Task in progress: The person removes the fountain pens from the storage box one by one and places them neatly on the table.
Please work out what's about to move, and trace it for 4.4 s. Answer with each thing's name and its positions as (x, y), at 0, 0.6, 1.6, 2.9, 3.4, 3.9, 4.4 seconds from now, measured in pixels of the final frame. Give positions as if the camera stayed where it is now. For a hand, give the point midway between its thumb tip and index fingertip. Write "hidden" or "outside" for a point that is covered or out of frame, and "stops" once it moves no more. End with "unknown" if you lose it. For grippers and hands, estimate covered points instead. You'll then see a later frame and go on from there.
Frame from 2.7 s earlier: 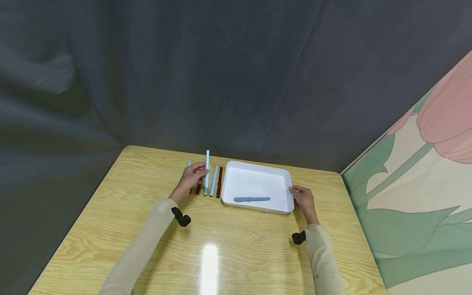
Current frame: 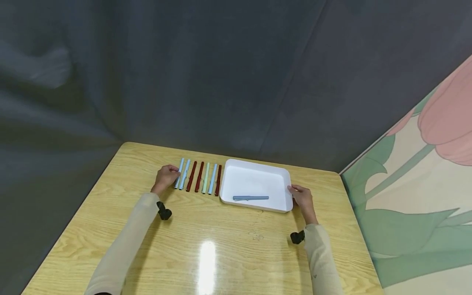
left hand: (185, 172) (184, 171) (184, 171) (193, 163) (207, 165) (224, 168) (235, 174)

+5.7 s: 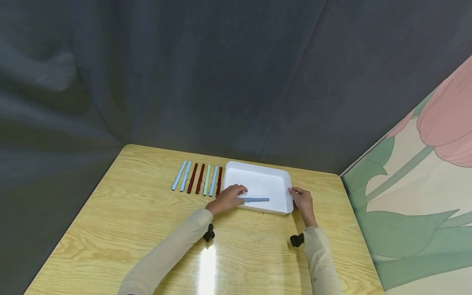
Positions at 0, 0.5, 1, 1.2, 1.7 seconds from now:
grey-blue fountain pen: (251, 200) (251, 199) (248, 198) (247, 195) (240, 176)
left hand: (252, 196) (251, 198) (245, 199) (245, 199) (239, 185)

